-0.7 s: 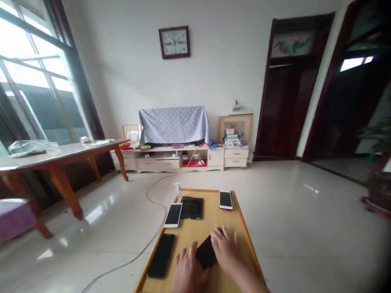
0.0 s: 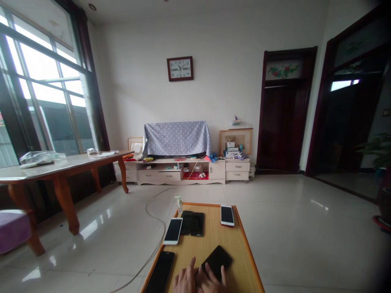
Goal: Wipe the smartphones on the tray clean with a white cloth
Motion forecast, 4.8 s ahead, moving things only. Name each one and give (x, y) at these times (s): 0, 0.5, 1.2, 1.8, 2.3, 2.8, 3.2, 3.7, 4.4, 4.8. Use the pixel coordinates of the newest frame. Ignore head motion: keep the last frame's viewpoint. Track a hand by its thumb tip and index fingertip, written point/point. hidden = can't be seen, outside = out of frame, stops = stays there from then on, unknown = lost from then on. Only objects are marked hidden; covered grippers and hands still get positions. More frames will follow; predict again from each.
blue-purple smartphone: (213, 270) (216, 269) (219, 266) (225, 255) (224, 255) (227, 266) (218, 266) (219, 265) (212, 267) (209, 266)
small white cloth: hidden hidden (232, 256) (229, 251) (226, 246) (236, 245) (228, 253) (227, 252) (220, 251) (217, 248)
right hand: (199, 284)/(193, 276) (215, 288)/(208, 275) (237, 261)/(230, 252) (222, 262)/(217, 261) (232, 249)/(227, 249) (242, 247)/(238, 247) (236, 259)/(229, 253) (233, 257)/(229, 259) (218, 265)/(216, 254) (214, 262)/(213, 254)

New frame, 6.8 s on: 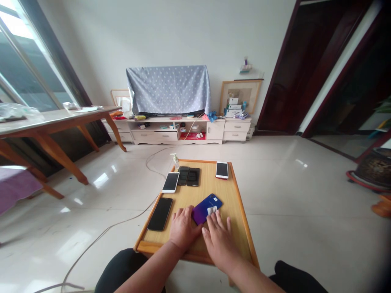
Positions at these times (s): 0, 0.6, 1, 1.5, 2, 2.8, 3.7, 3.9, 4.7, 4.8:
blue-purple smartphone: (206, 209) (209, 210) (207, 209) (209, 207) (209, 208) (211, 202) (212, 202) (218, 198) (224, 205) (223, 207)
small white cloth: (212, 211) (215, 211) (214, 200) (198, 206) (221, 198) hidden (225, 192) (213, 202) stops
left hand: (200, 225)/(195, 210) (202, 224)/(197, 211) (201, 224)/(197, 210) (194, 221)/(194, 208) (204, 222)/(201, 218) (200, 215)/(202, 212) (204, 210)/(204, 210) (209, 206)/(208, 209) (214, 211)/(213, 214) (211, 210)/(212, 212)
right hand: (207, 226)/(208, 214) (209, 226)/(210, 214) (210, 212)/(208, 206) (194, 222)/(191, 212) (225, 205)/(220, 201) (211, 209)/(205, 208) (226, 191)/(223, 191) (216, 203)/(213, 207) (220, 203)/(212, 201) (219, 205)/(211, 202)

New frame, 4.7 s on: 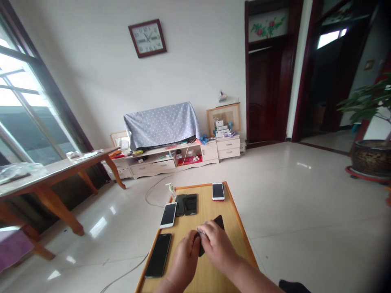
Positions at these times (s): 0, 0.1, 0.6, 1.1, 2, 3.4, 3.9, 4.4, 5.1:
blue-purple smartphone: (211, 230) (210, 232) (196, 249) (198, 233) (205, 217) (211, 268) (203, 234) (201, 237) (205, 244)
small white cloth: (201, 232) (202, 231) (202, 233) (215, 217) (212, 223) (206, 242) (215, 216) (212, 214) (218, 228)
left hand: (201, 238)/(203, 242) (197, 238)/(200, 240) (188, 243)/(189, 247) (183, 234)/(184, 232) (196, 231)/(197, 232) (207, 252)/(206, 258) (196, 234)/(196, 236) (194, 231)/(195, 237) (200, 235)/(199, 242)
right hand: (207, 229)/(201, 228) (206, 232)/(199, 229) (203, 234)/(199, 233) (218, 218)/(214, 216) (214, 222)/(209, 228) (210, 243)/(211, 248) (219, 219)/(218, 226) (219, 219)/(216, 222) (220, 225)/(218, 224)

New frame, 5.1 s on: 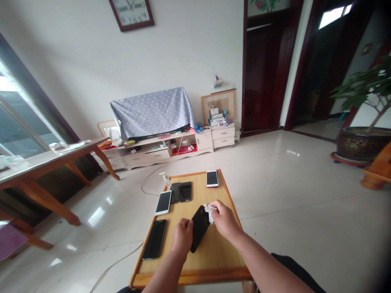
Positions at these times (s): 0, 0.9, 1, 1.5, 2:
blue-purple smartphone: (198, 228) (192, 227) (193, 227) (189, 231) (186, 230)
small white cloth: (210, 212) (197, 222) (191, 228) (182, 240) (178, 233)
left hand: (193, 220)/(192, 226) (192, 244)/(182, 223) (188, 246)/(180, 225) (182, 248)/(176, 228) (178, 249)/(172, 228)
right hand: (213, 210)/(210, 209) (196, 231)/(194, 221) (190, 242)/(188, 231) (183, 250)/(179, 239) (179, 243)/(175, 236)

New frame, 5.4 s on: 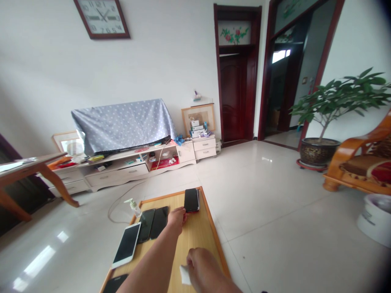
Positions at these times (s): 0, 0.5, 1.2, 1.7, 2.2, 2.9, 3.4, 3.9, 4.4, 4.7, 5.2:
black smartphone with sticker on back: (159, 222) (161, 218) (164, 279) (164, 287) (167, 291) outside (165, 289) (167, 286) (163, 292) (165, 292) outside
small white cloth: (185, 274) (182, 281) outside outside outside outside outside outside outside outside outside
left hand: (185, 205)/(184, 206) (172, 229)/(168, 222) outside outside outside outside outside outside outside outside outside
right hand: (192, 267)/(190, 268) (189, 265)/(187, 273) (173, 291)/(172, 282) outside outside outside outside outside outside outside outside

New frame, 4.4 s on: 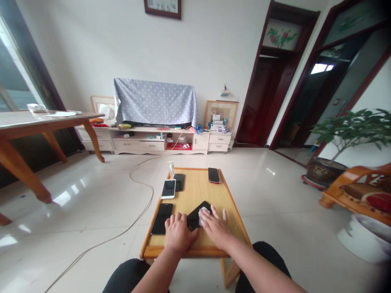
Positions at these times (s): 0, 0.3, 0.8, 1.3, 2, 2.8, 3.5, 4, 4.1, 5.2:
small white cloth: (203, 212) (199, 221) (202, 206) (207, 206) (203, 212) (211, 203) (209, 207) (207, 208) hidden hidden
left hand: (195, 229)/(188, 220) (196, 228)/(188, 219) (197, 229)/(189, 221) (196, 228)/(189, 218) (196, 223)/(196, 222) (189, 220)/(192, 220) (192, 227)/(186, 212) (197, 225)/(189, 215) (196, 224)/(189, 214) (195, 229)/(191, 216)
right hand: (203, 222)/(199, 213) (202, 228)/(197, 219) (199, 212)/(196, 207) (206, 216)/(202, 207) (207, 225)/(200, 214) (216, 202)/(211, 199) (213, 206)/(209, 203) (206, 215)/(204, 207) (203, 220)/(200, 211) (201, 208)/(197, 204)

